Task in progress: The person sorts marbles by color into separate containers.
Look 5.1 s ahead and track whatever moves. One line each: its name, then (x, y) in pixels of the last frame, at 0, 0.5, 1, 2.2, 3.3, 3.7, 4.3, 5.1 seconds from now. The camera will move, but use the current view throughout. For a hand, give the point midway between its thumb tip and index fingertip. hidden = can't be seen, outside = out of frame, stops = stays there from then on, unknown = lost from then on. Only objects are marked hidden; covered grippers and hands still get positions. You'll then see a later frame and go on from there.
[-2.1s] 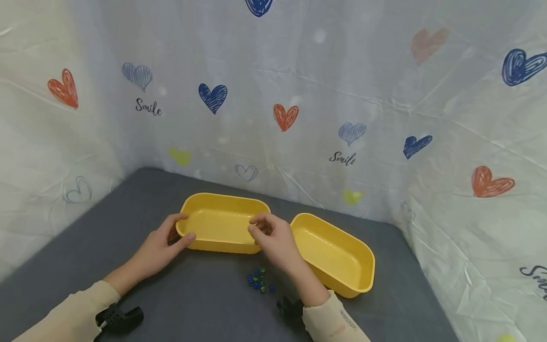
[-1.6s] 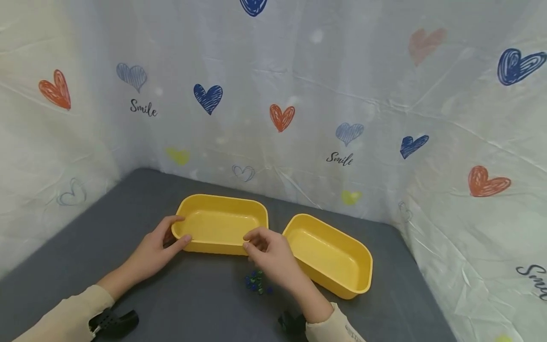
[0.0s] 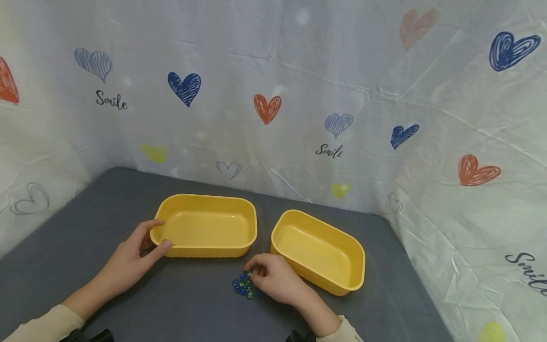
green glass marble: (249, 275) (248, 271) (247, 262) (236, 228) (191, 247) (191, 247) (191, 247) hidden
right hand: (247, 275) (246, 271) (243, 262) (230, 227) (230, 231) (227, 233) (222, 244) (236, 268)

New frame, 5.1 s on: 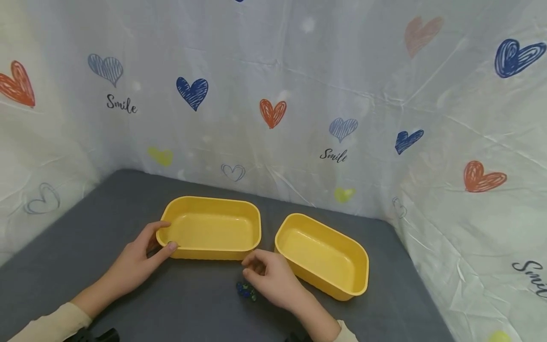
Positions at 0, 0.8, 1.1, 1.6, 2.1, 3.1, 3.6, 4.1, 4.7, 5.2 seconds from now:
green glass marble: hidden hidden hidden (249, 285) (249, 284) (247, 261) (239, 246) (236, 233) (236, 231) (211, 249)
right hand: (241, 269) (246, 281) (245, 284) (246, 287) (246, 283) (244, 261) (237, 243) (235, 230) stops

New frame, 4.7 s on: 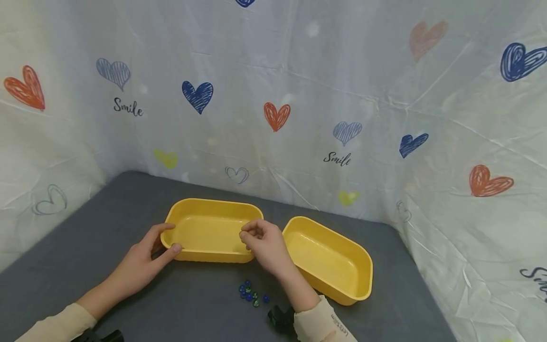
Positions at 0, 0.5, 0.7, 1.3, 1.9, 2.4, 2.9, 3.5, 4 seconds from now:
green glass marble: (242, 233) (218, 251) (218, 251) (218, 251) hidden hidden hidden hidden hidden
right hand: (239, 234) (238, 234) (239, 234) (237, 236) (234, 243) (232, 260) (246, 275) (250, 293) (249, 296)

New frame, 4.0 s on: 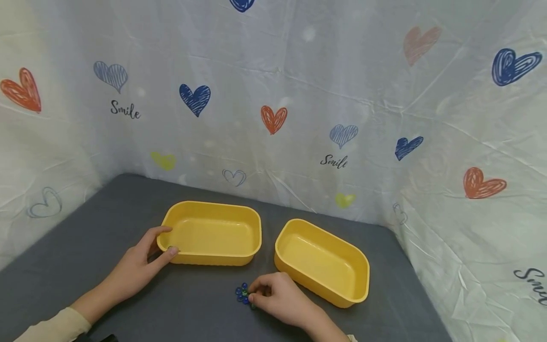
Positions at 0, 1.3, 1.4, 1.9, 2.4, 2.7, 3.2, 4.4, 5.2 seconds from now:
green glass marble: (250, 294) (251, 288) (250, 286) (248, 279) (242, 255) (236, 240) (238, 234) (198, 252) hidden
right hand: (246, 299) (247, 290) (247, 288) (244, 279) (238, 257) (233, 242) (234, 235) (234, 237) (234, 241)

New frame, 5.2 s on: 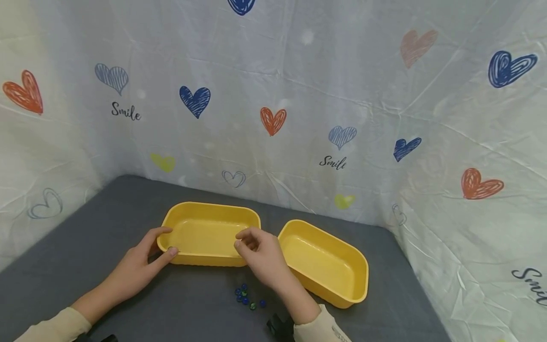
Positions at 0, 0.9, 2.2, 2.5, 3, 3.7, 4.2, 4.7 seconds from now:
green glass marble: (244, 294) (244, 294) hidden hidden (248, 286) (246, 286) (245, 274) (243, 248)
right hand: (233, 242) (233, 272) (238, 289) (240, 287) (242, 289) (242, 288) (239, 275) (237, 251)

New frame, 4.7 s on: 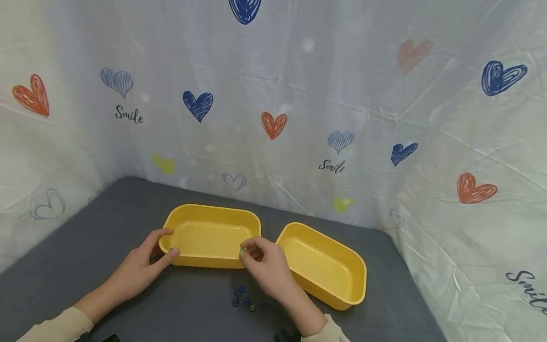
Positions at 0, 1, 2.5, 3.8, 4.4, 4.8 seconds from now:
green glass marble: (244, 249) (239, 235) hidden hidden hidden hidden
right hand: (238, 252) (235, 236) (230, 244) (242, 278) (247, 303) (246, 308)

